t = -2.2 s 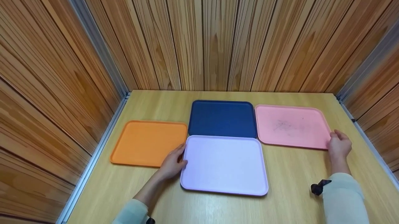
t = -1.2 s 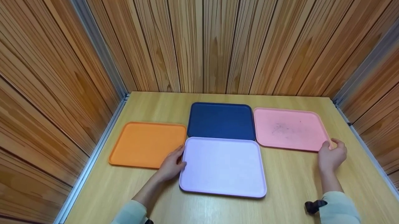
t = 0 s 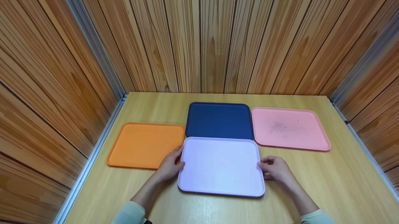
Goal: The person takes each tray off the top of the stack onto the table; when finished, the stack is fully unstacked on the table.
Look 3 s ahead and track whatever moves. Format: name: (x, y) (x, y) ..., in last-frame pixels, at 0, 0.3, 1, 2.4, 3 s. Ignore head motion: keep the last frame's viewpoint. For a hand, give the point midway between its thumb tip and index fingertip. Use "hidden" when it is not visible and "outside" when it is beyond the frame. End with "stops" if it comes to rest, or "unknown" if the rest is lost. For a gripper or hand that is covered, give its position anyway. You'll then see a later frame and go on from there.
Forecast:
lavender tray: (221, 166) (221, 166) (222, 166) (230, 166) (239, 165)
right hand: (262, 165) (261, 167) (263, 168) (270, 164) (279, 161)

